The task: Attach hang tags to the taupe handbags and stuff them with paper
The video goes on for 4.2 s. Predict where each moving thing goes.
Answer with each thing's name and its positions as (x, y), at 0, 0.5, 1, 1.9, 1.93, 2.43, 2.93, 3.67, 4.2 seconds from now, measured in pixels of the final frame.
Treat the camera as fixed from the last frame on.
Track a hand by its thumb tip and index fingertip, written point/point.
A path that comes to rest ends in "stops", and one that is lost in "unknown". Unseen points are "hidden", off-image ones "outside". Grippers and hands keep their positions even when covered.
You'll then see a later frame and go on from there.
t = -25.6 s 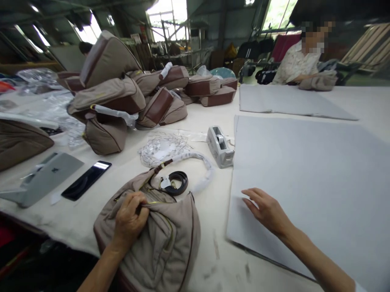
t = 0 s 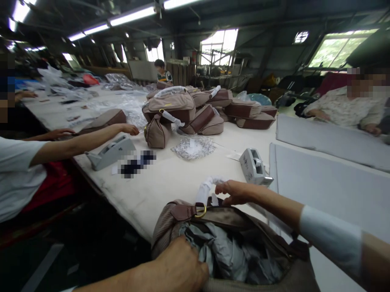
taupe handbag with wrapped handle: (232, 251) (232, 252) (223, 248) (206, 234) (206, 231) (209, 208) (219, 210) stops
coiled dark leather strap: (216, 202) (219, 196) (198, 244) (204, 219) (204, 218) (207, 197) stops
flat grey paper sheet: (335, 195) (335, 195) (335, 195) (335, 195) (335, 195) outside outside outside outside
left hand: (197, 277)/(195, 274) (194, 275)/(187, 262) (190, 270)/(185, 276) (188, 246)/(203, 223) (189, 250)/(209, 225) (199, 218)/(220, 214) outside (305, 272)/(308, 258) (307, 274)/(315, 269)
right hand: (225, 202)/(217, 197) (225, 201)/(224, 203) (209, 271)/(208, 261) (251, 267)/(254, 266) (264, 265)/(266, 265) outside outside outside outside

